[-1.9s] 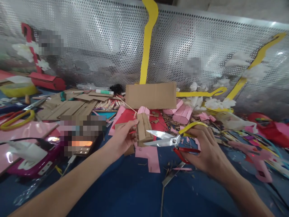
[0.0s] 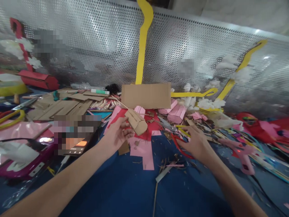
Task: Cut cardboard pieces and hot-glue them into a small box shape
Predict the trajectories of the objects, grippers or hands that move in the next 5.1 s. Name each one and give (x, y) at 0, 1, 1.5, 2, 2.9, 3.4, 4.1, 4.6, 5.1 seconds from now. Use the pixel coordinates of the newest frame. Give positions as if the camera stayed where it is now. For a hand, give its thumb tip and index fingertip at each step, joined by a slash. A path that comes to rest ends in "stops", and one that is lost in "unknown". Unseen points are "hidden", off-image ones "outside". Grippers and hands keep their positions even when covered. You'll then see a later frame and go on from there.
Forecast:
red and yellow handled scissors: (175, 130) (181, 140) stops
small hexagonal cardboard box: (136, 122) (114, 101) (111, 102) (123, 118) (143, 145) (142, 132) (138, 129) stops
flat notched cardboard piece: (123, 146) (122, 136) (127, 126) (161, 127) (155, 137) (172, 130) (167, 134) (164, 137) (158, 133)
left hand: (129, 118)/(129, 119) (107, 105)/(107, 106) (105, 102)/(108, 101) unknown
right hand: (176, 136)/(179, 129) (128, 152)/(129, 143) (134, 130)/(132, 130) (164, 131)/(160, 135) (161, 135)/(162, 139) (174, 128)/(172, 130) (173, 127)/(164, 135) (165, 130)/(159, 137) (163, 136)/(163, 134)

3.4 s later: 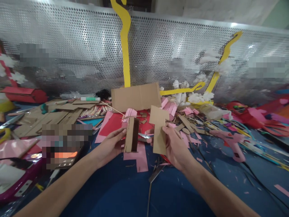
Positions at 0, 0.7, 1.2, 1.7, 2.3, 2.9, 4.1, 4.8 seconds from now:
small hexagonal cardboard box: (132, 135) (129, 132) (130, 134) (130, 133) (132, 143) (134, 142) stops
flat notched cardboard piece: (159, 129) (154, 134) (154, 136) (147, 134) (144, 137) stops
left hand: (129, 131)/(129, 130) (125, 130)/(128, 125) (126, 130)/(128, 124) (127, 129)/(127, 125) (133, 137)/(133, 131) (133, 138)/(134, 133) (137, 142)/(140, 136) (138, 142)/(140, 135)
right hand: (161, 127)/(160, 129) (160, 126)/(152, 135) (155, 130)/(149, 137) (151, 136)/(152, 133) (147, 138)/(143, 139) stops

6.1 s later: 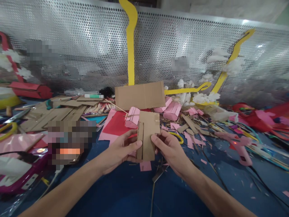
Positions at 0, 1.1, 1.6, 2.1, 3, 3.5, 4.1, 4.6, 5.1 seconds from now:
red and yellow handled scissors: (173, 137) (173, 137) (173, 137) (173, 137) (160, 139) (162, 134) (151, 133) (149, 136) (150, 133)
small hexagonal cardboard box: (140, 140) (139, 141) (137, 142) (132, 140) (127, 135) (127, 136) (124, 131) (131, 137) (131, 146)
flat notched cardboard piece: (149, 135) (148, 135) (146, 136) (141, 132) (136, 126) (135, 127) (130, 121) (138, 128) (139, 126)
left hand: (142, 141)/(143, 133) (144, 142)/(144, 135) (146, 142)/(142, 132) (141, 136)/(140, 130) (135, 131)/(138, 126) (135, 130)/(139, 127) (129, 125)/(132, 123) (139, 132)/(137, 129) (132, 127)/(132, 128)
right hand: (152, 136)/(151, 138) (150, 137)/(150, 140) (148, 139)/(146, 141) (158, 132)/(156, 133) (172, 151)/(165, 140) (176, 141)/(170, 135) (150, 146)/(151, 141) (149, 149)/(151, 146) (152, 149)/(155, 148)

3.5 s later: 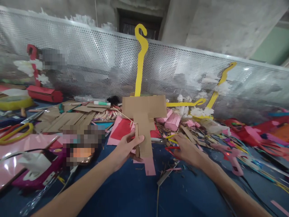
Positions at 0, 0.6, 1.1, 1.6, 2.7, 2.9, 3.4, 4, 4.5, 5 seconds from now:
red and yellow handled scissors: (164, 142) (157, 140) (155, 142) (157, 140) (154, 145) (154, 145) (154, 146) (153, 149) (155, 144) (153, 145)
small hexagonal cardboard box: (136, 142) (133, 136) (140, 142) (142, 149) hidden hidden hidden hidden hidden hidden
flat notched cardboard piece: (144, 134) (139, 128) (145, 135) (147, 133) (145, 138) (145, 138) (145, 139) (144, 139) (145, 144) (144, 144)
left hand: (145, 136)/(146, 134) (139, 131)/(140, 130) (147, 138)/(143, 136) (142, 134)/(141, 135) (146, 137)/(145, 138) (146, 137)/(145, 138) (145, 138)/(144, 139) (145, 136)/(145, 143) (148, 142)/(148, 153) (148, 142)/(148, 151)
right hand: (177, 150)/(171, 143) (156, 151)/(156, 147) (156, 154)/(156, 152) (159, 153)/(160, 154) (159, 163)/(148, 156) (158, 164)/(148, 158) (156, 165)/(148, 162) (153, 166)/(147, 161) (161, 159)/(150, 153) (156, 161)/(148, 159)

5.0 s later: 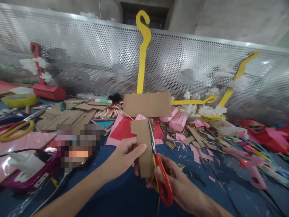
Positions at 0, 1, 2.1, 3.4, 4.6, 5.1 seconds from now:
red and yellow handled scissors: (154, 149) (163, 153) (164, 155) (169, 142) (167, 149) (166, 152)
flat notched cardboard piece: (144, 148) (143, 132) (145, 137) (138, 141) (142, 142) (142, 143)
left hand: (147, 145)/(148, 155) (143, 137)/(139, 147) (145, 142)/(142, 153) (141, 137)/(146, 133) (147, 145)/(147, 151) (147, 147)/(148, 152)
right hand: (156, 169)/(148, 165) (175, 173)/(164, 164) (165, 169)/(169, 168) (167, 155)/(171, 144) (166, 164)/(169, 149) (165, 167)/(176, 158)

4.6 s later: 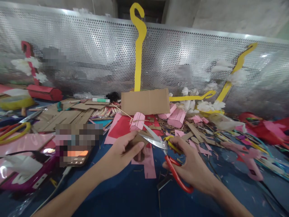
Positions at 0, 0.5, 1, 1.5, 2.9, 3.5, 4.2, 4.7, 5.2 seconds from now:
left hand: (144, 143)/(145, 148) (144, 144)/(146, 149) (144, 142)/(146, 146) (145, 144)/(148, 146) (145, 147)/(146, 149) (144, 142)/(148, 148) (145, 147)/(152, 147) (142, 145)/(150, 142) (141, 146)/(148, 144)
right hand: (164, 160)/(167, 145) (163, 163)/(174, 154) (167, 162)/(170, 146) (167, 163)/(170, 147) (164, 161)/(176, 155) (164, 152)/(172, 147) (166, 162)/(170, 148) (166, 157)/(174, 146) (166, 156)/(174, 145)

